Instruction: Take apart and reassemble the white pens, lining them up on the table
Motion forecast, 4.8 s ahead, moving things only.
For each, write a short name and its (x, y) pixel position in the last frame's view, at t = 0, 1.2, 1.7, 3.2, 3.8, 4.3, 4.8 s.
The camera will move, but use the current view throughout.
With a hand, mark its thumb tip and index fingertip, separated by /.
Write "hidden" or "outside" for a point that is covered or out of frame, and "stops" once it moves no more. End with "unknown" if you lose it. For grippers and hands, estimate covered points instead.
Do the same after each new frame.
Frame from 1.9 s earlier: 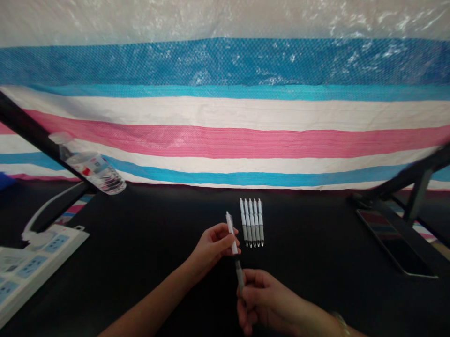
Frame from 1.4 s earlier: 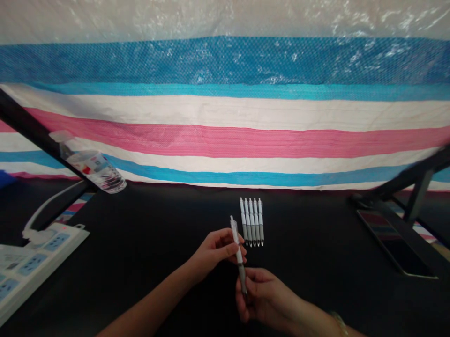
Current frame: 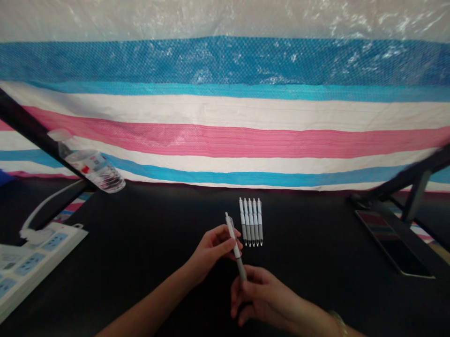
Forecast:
white pen with gray grip: (236, 250) (231, 248) (231, 246) (234, 222) stops
white pen with gray grip: (243, 222) (243, 222) (243, 222) (243, 222) (243, 219) (245, 225) (258, 249)
left hand: (238, 240)/(239, 237) (234, 233)/(226, 213) (234, 233)/(225, 211) (232, 243)/(234, 226) (228, 239)/(231, 233) stops
right hand: (243, 282)/(236, 285) (251, 296)/(232, 275) (250, 274)/(243, 271) (249, 255)/(238, 247) (248, 253)/(237, 243) (247, 258)/(238, 253) (272, 261)/(271, 259)

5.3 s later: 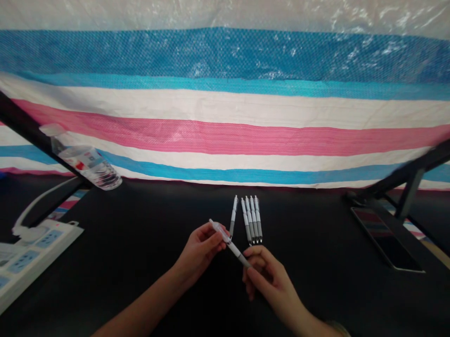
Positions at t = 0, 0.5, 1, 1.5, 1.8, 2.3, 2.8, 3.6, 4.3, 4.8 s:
white pen with gray grip: (233, 248) (231, 254) (231, 252) (231, 258) (231, 258) (231, 257) (232, 257) (231, 255) (223, 242) (233, 254)
left hand: (227, 233)/(226, 232) (230, 236)/(230, 237) (229, 233)/(230, 232) (230, 233)/(230, 233) (230, 234)/(230, 234) (230, 233)/(230, 233) (229, 232)/(230, 232) (226, 229)/(227, 230) (214, 215)/(213, 216) (230, 233)/(227, 236)
right hand: (246, 269)/(245, 265) (234, 283)/(239, 303) (237, 283)/(238, 285) (238, 283)/(236, 281) (237, 284)/(236, 283) (238, 280)/(239, 281) (239, 281)/(236, 280) (237, 289)/(243, 286) (238, 292)/(245, 285) (237, 287)/(246, 282)

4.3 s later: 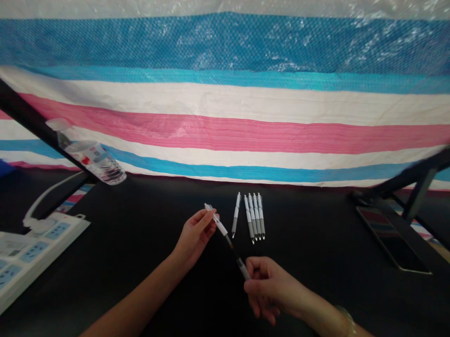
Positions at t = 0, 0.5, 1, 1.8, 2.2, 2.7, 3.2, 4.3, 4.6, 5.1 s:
white pen with gray grip: (227, 238) (236, 251) (237, 252) (233, 246) (233, 246) (234, 247) (234, 248) (229, 248) (228, 250) (225, 245)
left hand: (217, 212)/(216, 212) (233, 229)/(230, 232) (232, 229)/(232, 231) (230, 226)/(228, 229) (230, 226)/(228, 229) (230, 226)/(228, 229) (232, 230)/(231, 233) (224, 221)/(216, 213) stops
right hand: (240, 287)/(247, 281) (240, 282)/(249, 278) (246, 262)/(238, 280) (244, 266)/(239, 273) (243, 268)/(238, 275) (242, 277)/(242, 276) (245, 272)/(245, 290) (239, 281)/(242, 288) stops

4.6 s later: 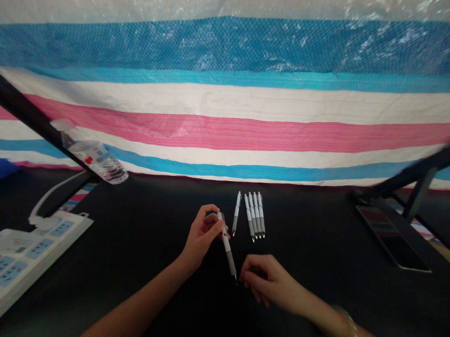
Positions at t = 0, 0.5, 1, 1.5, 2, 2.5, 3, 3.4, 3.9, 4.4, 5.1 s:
white pen with gray grip: (228, 247) (225, 243) (226, 224) (231, 216) (235, 211) stops
white pen with gray grip: (249, 218) (249, 218) (249, 218) (249, 218) (249, 217) (253, 229) (254, 233) (236, 244) stops
left hand: (225, 221)/(218, 212) (224, 218)/(218, 209) (229, 204)/(223, 194) (234, 207)/(238, 198) (239, 238)/(246, 229) (236, 240)/(242, 229) (234, 237)/(233, 226) (229, 229)/(227, 233) stops
right hand: (241, 275)/(242, 283) (241, 276)/(242, 282) (240, 276)/(241, 281) (244, 273)/(242, 279) (252, 247)/(242, 239) (258, 252)/(250, 251) (283, 231)/(286, 239) (247, 255)/(240, 265) (248, 258)/(243, 270) (249, 255)/(250, 261) (251, 251)/(250, 268)

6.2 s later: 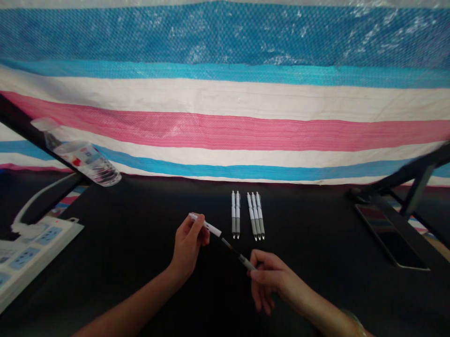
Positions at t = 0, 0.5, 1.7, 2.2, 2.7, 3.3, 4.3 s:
white pen with gray grip: (221, 237) (234, 251) (232, 245) (231, 244) (233, 249) (225, 246) (223, 249)
left hand: (207, 215)/(204, 226) (224, 229)/(219, 238) (226, 232)/(220, 238) (225, 229)/(219, 237) (226, 237)/(224, 239) (226, 233)/(225, 221) (226, 231)/(219, 212)
right hand: (247, 270)/(251, 274) (244, 270)/(251, 274) (244, 263)/(249, 272) (246, 257)/(245, 272) (250, 255)/(254, 283) (249, 259)/(234, 272) (246, 268)/(237, 278)

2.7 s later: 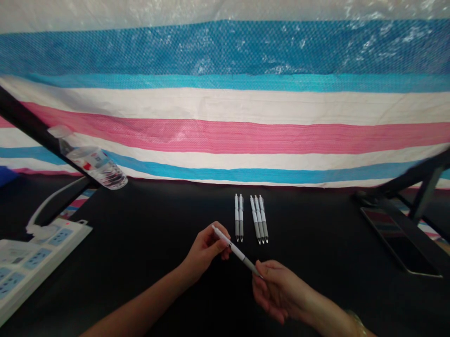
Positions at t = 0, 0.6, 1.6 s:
white pen with gray grip: (237, 252) (229, 249) (227, 251)
left hand: (230, 239)/(228, 242) (229, 236)/(228, 223) (230, 233)/(223, 215)
right hand: (254, 258)/(258, 287) (253, 262)/(238, 275) (250, 271)/(241, 281)

